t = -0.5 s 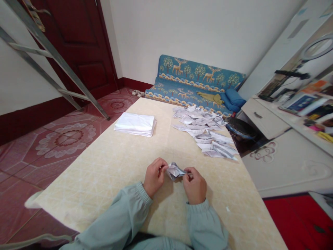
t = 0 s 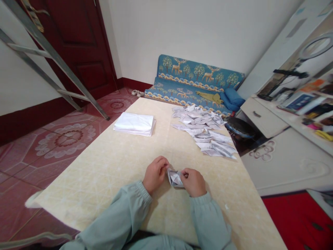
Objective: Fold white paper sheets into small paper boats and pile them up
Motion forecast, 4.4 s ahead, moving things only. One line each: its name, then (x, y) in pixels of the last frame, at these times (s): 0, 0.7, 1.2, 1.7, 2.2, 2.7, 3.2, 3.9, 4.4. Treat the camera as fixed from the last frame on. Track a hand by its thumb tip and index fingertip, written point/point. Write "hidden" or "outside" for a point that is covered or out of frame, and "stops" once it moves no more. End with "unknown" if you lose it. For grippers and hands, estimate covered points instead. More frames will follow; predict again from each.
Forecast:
left hand: (165, 167)/(170, 167) (174, 185)/(174, 176) (175, 181)/(173, 174) (174, 188)/(177, 175) (173, 183)/(173, 183) (174, 181)/(172, 175) (173, 182)/(175, 180) (173, 179)/(171, 179) (170, 177)/(166, 179)
right hand: (184, 176)/(181, 177) (180, 187)/(180, 179) (182, 178)/(178, 178) (177, 181)/(175, 181) (174, 182)/(176, 181) (177, 183)/(179, 170) (176, 185)/(178, 168) (177, 181)/(180, 173) (181, 180)/(182, 183)

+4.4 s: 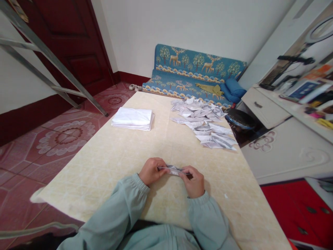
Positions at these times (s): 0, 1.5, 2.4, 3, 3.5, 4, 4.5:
small white paper boat: (174, 171) (168, 168) (167, 166) (158, 165) (163, 163) (154, 170) (153, 170)
left hand: (170, 170)/(166, 172) (161, 154)/(160, 166) (167, 161)/(168, 166) (157, 150)/(158, 158) (155, 150)/(158, 154) (152, 149)/(155, 160) (144, 145)/(148, 159)
right hand: (181, 172)/(182, 175) (176, 170)/(175, 174) (170, 171)/(171, 177) (161, 173)/(161, 177) (170, 170)/(172, 173) (158, 182)/(157, 187) (159, 183)/(159, 187)

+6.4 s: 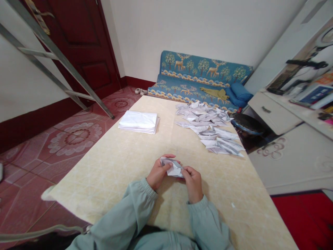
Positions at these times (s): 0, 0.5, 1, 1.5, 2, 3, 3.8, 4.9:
small white paper boat: (174, 168) (176, 164) (174, 165) (174, 169) (170, 172) (179, 117) stops
left hand: (174, 164)/(174, 157) (175, 168)/(175, 156) (177, 169)/(175, 164) (171, 159)/(172, 165) (160, 154)/(160, 161) (157, 125)/(150, 124) (153, 125)/(151, 125) (150, 126)/(150, 127)
right hand: (182, 169)/(179, 173) (179, 169)/(182, 171) (183, 169)/(181, 171) (180, 173)/(179, 176) (177, 175)/(174, 177) (172, 161)/(168, 159) stops

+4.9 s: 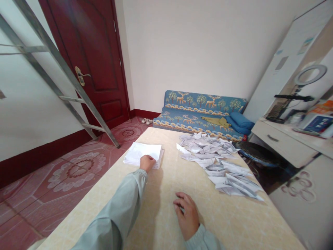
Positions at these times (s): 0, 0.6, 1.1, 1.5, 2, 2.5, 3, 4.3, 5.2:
white paper sheet with printed text: (144, 153) (155, 158) (167, 209) (182, 232) (183, 232) (183, 233) (183, 210) (185, 206) (186, 209)
left hand: (154, 160)/(154, 161) (163, 169)/(163, 171) (144, 187)/(144, 186) (165, 234)/(179, 221) (175, 243)/(181, 232) outside/(180, 235) (171, 205)/(169, 207) (176, 202)/(177, 207) (172, 198)/(173, 203)
right hand: (179, 205)/(174, 205) (180, 203)/(182, 192) (186, 208)/(185, 209) (198, 226)/(198, 217) (208, 236)/(203, 218) outside/(188, 237) (193, 216)/(192, 212) (204, 210)/(206, 202) (200, 209)/(204, 220)

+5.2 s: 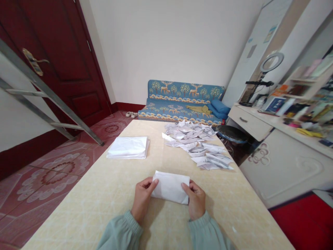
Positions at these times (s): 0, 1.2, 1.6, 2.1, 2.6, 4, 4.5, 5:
white paper sheet with printed text: (171, 187) (168, 190) (169, 190) (169, 193) (169, 196) (181, 192) (166, 193) (163, 197)
left hand: (158, 181)/(159, 185) (155, 181)/(156, 184) (155, 181)/(155, 185) (156, 182)/(154, 187) (156, 184)/(152, 186) (167, 196)/(167, 186) (162, 205)/(166, 189) (197, 218)/(192, 188)
right hand: (183, 185)/(187, 193) (184, 184)/(186, 185) (184, 184)/(189, 183) (185, 185)/(191, 184) (184, 187)/(188, 183) (161, 183)/(170, 167) (164, 199)/(168, 181) unknown

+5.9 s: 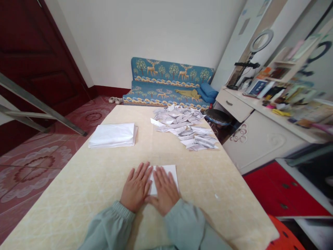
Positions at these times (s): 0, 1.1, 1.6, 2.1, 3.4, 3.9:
left hand: (149, 183)/(153, 168) (150, 181)/(154, 167) (152, 178)/(154, 163) (158, 174)/(153, 180) (152, 181)/(152, 184) (153, 176)/(152, 179)

